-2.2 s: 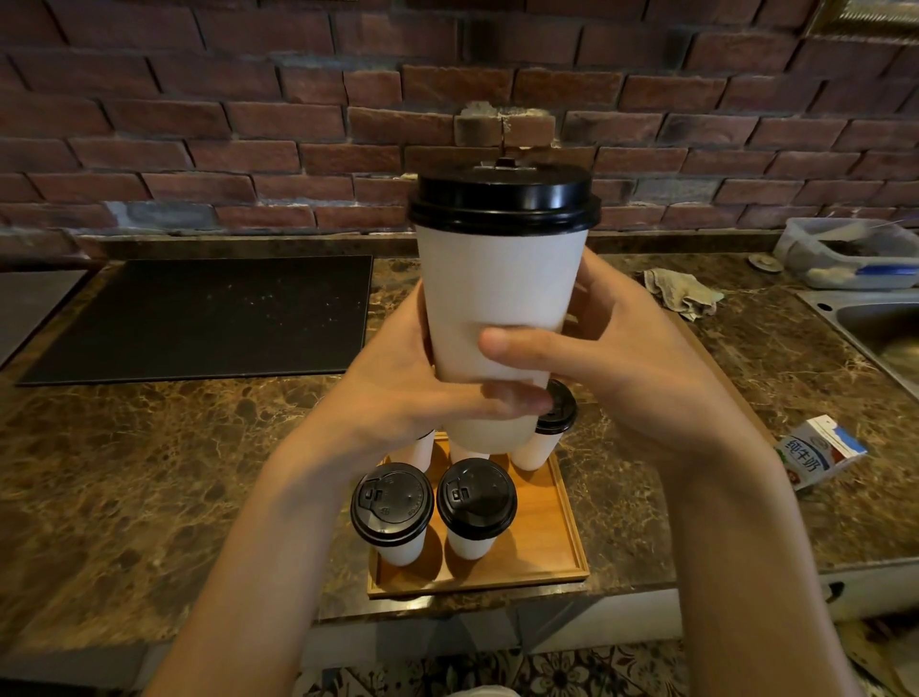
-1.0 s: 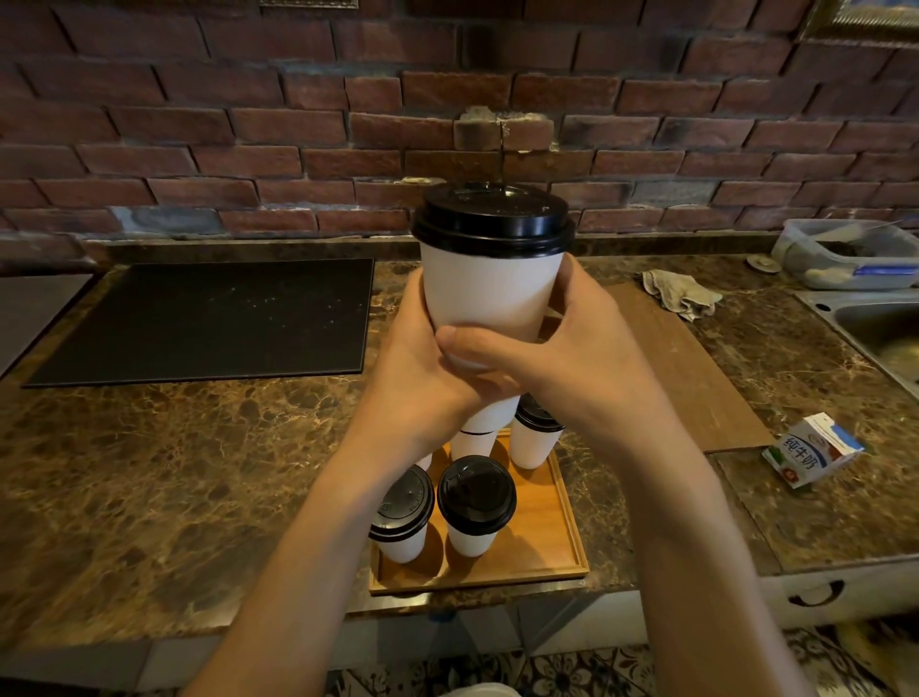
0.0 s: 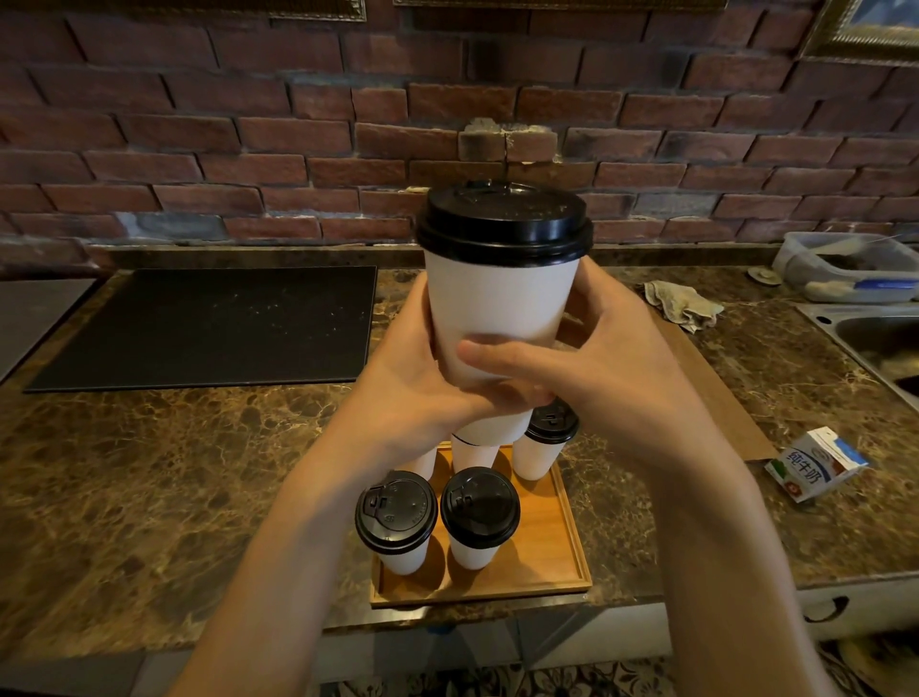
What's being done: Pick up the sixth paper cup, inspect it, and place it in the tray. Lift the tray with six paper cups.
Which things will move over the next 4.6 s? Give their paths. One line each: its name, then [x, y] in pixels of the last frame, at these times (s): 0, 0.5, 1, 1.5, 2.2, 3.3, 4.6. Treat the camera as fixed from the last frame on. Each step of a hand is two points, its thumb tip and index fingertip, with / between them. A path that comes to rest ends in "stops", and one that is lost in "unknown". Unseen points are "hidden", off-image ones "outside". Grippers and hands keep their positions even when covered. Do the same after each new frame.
white paper cup with black lid: [498, 305] [497, 327] [485, 316] [479, 312] [484, 303] [580, 471] [561, 518]
left hand: [530, 404]/[496, 271] [527, 426]/[511, 295] [532, 408]/[488, 279] [502, 389]/[475, 278] [515, 392]/[475, 263] [347, 538]/[328, 508] [353, 546]/[343, 528]
right hand: [474, 358]/[499, 251] [488, 387]/[492, 285] [467, 362]/[486, 263] [445, 341]/[494, 251] [448, 352]/[502, 239] [547, 505]/[602, 439] [571, 561]/[585, 538]

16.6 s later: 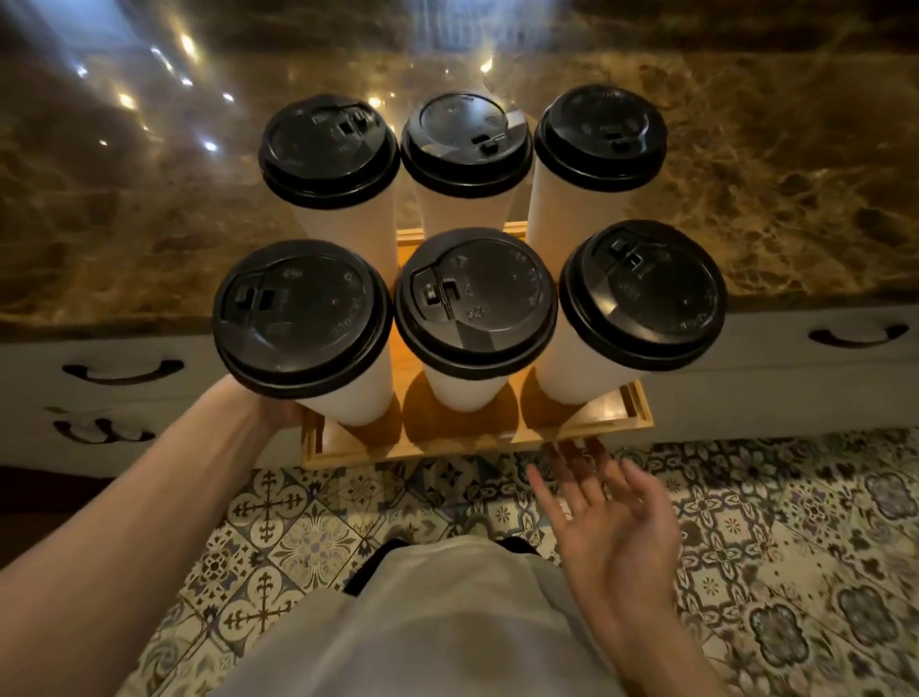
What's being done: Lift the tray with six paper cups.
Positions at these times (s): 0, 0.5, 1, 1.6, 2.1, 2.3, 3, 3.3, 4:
white paper cup with black lid: hidden hidden [628, 313] [627, 310] [611, 274] [593, 249] [554, 159] [541, 133] [536, 122]
wooden tray: hidden hidden [474, 348] [471, 345] [464, 314] [457, 285] [443, 208] [435, 179] [436, 164]

